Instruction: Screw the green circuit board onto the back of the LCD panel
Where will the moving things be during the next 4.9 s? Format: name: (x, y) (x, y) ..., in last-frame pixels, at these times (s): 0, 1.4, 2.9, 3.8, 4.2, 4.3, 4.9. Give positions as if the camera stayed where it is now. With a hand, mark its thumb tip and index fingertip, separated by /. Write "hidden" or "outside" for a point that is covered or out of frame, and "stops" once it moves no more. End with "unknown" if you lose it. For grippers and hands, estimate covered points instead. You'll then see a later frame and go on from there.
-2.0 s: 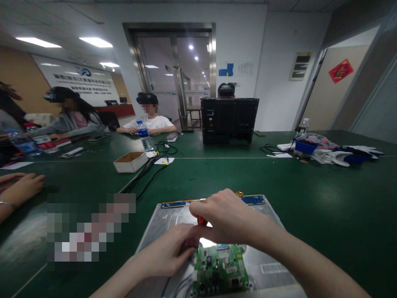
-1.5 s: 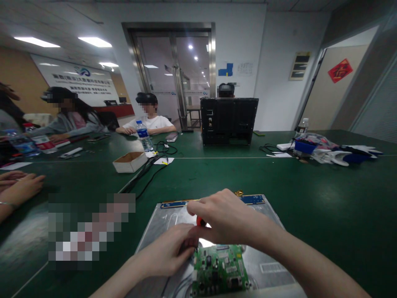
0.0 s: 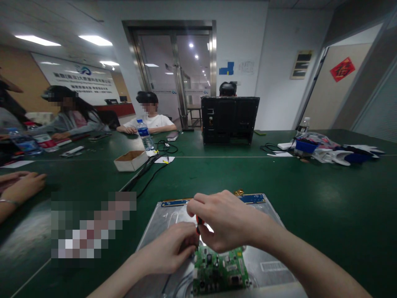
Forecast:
right hand: (202, 230)/(194, 220) (202, 228)/(194, 220) (194, 228)/(194, 220) (196, 231)/(197, 221) (196, 228)/(196, 221) stops

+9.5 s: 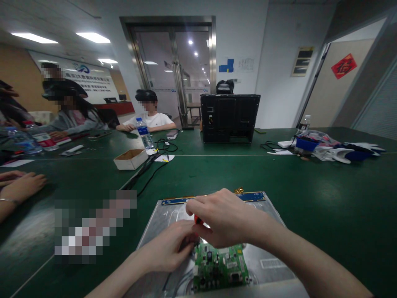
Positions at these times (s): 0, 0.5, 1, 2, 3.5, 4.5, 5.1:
right hand: (195, 227)/(193, 220) (195, 229)/(191, 220) (195, 230)/(192, 221) (197, 223)/(195, 217) (192, 235)/(192, 223) (192, 231)/(185, 219) (193, 232)/(194, 217)

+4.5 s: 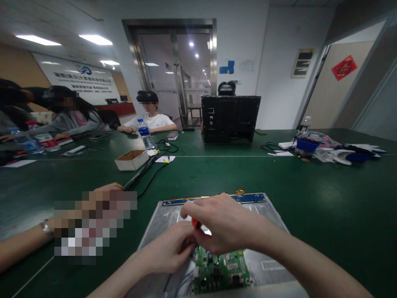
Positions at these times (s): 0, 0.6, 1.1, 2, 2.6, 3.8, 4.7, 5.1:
right hand: (193, 232)/(186, 220) (194, 232)/(195, 218) (196, 233)/(195, 219) (196, 228)/(194, 217) (190, 231)/(193, 218) (195, 224)/(196, 216) stops

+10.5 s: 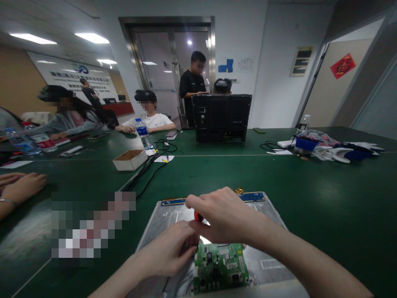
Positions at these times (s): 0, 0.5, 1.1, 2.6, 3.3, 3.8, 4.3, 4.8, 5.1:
orange and black screwdriver: (198, 219) (199, 219) (198, 220) (199, 219) (198, 218) (199, 217) (205, 208) (238, 201) (252, 210)
left hand: (192, 247)/(194, 250) (194, 246)/(196, 249) (194, 246)/(196, 248) (195, 246)/(195, 250) (195, 245)/(195, 252) (193, 247)/(195, 249) (189, 233)/(193, 234) (198, 226)/(194, 228) (196, 225)/(194, 229)
right hand: (194, 223)/(192, 214) (189, 225)/(191, 215) (196, 223)/(191, 216) (196, 221)/(190, 213) (192, 221)/(191, 213) (193, 220)/(191, 212) (200, 209)/(204, 203) (237, 206)/(241, 201) (252, 209)/(258, 209)

